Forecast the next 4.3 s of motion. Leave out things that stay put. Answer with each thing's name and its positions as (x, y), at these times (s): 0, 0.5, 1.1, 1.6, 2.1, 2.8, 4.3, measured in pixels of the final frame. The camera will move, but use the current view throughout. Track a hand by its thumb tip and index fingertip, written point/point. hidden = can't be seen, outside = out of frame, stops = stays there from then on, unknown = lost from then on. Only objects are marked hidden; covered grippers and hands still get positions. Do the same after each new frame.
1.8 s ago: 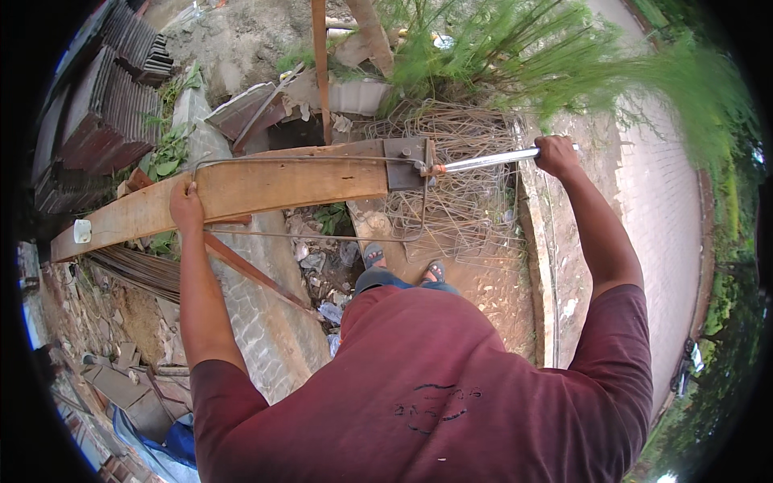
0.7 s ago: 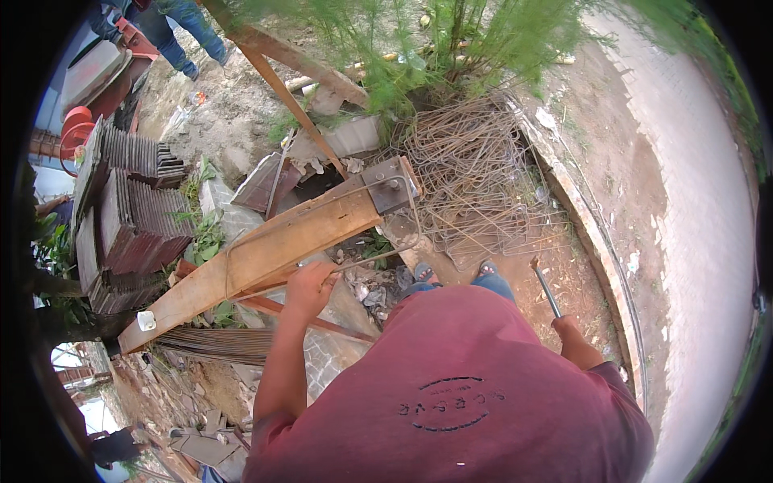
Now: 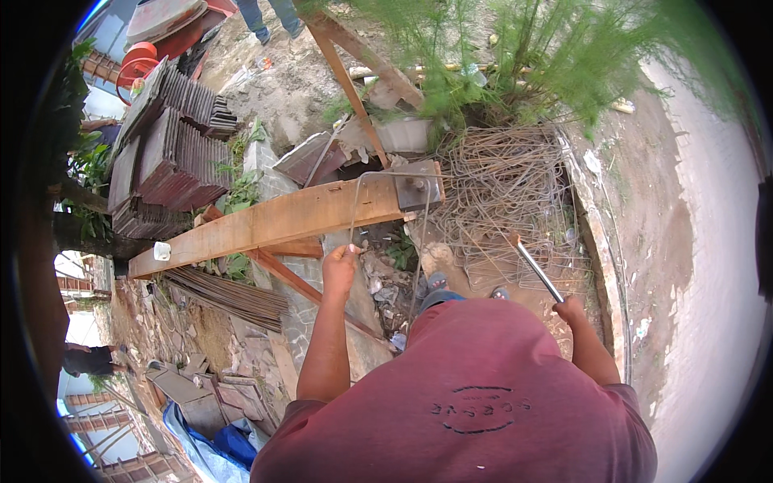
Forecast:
silver rebar bending lever: (541, 274) (572, 281) (495, 213) (515, 132) (487, 123) (506, 170) (571, 190)
left hand: (352, 247)/(360, 254) (353, 249)/(360, 258) (354, 249)/(362, 257) (364, 252)/(370, 261) (365, 259)/(372, 266) (355, 252)/(364, 261) (360, 241)/(369, 246)
right hand: (554, 309)/(562, 309) (584, 308)/(594, 308) (530, 241)/(545, 259) (533, 109)/(536, 103) (490, 90)/(484, 88) (548, 164)/(551, 160) (582, 241)/(587, 251)

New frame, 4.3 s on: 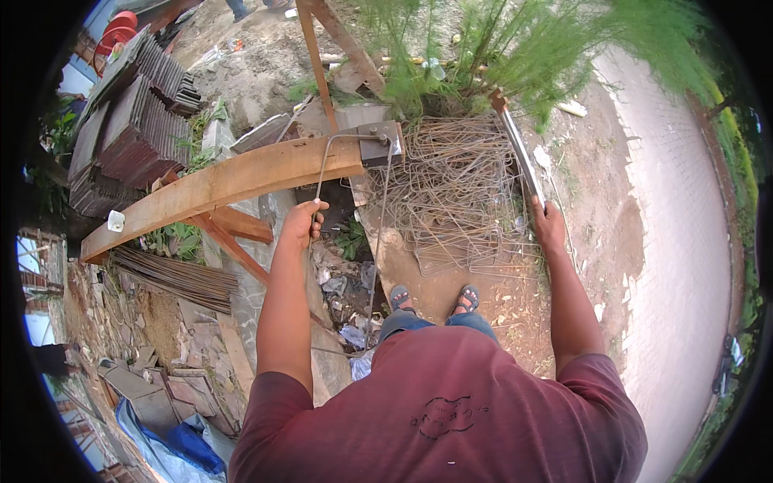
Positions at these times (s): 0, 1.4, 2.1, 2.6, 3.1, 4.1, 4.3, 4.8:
silver rebar bending lever: (521, 155) (569, 319) (538, 292) (512, 288) (458, 278) (458, 275) (451, 254) (509, 304)
left hand: (317, 200)/(325, 206) (514, 140)/(505, 115) (416, 287)/(399, 276) (398, 306)/(384, 296) (332, 355)/(323, 355) (351, 339)/(343, 340) (356, 343)/(349, 344) (355, 312)/(350, 310)
right hand: (534, 198)/(539, 212) (569, 335)/(571, 345) (541, 310)/(543, 316) (515, 302)/(516, 309) (455, 287)/(457, 291) (450, 271)/(451, 273) (444, 259)/(446, 261) (510, 324)/(512, 328)

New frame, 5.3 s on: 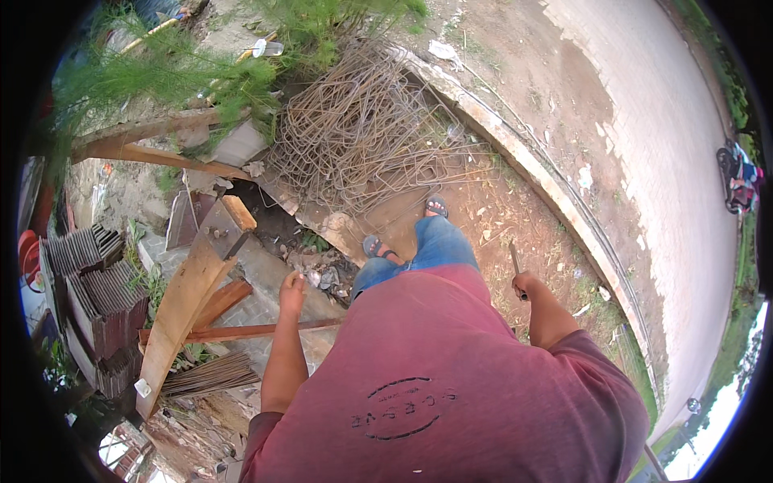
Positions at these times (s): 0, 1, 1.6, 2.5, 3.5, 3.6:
silver rebar bending lever: (517, 268) (441, 193) (162, 327) (157, 326) (157, 332) (159, 332)
straight rebar rod: hidden hidden hidden (238, 380) (253, 374) (251, 379)
left hand: (301, 277)/(299, 273) (389, 357)/(388, 360) (322, 347)/(325, 346) (266, 366)/(272, 366) (294, 352)/(297, 348) (290, 359)/(292, 354)
right hand: (514, 284)/(516, 289) (464, 200)/(469, 195) (177, 305)/(167, 299) (168, 322)/(156, 311) stops

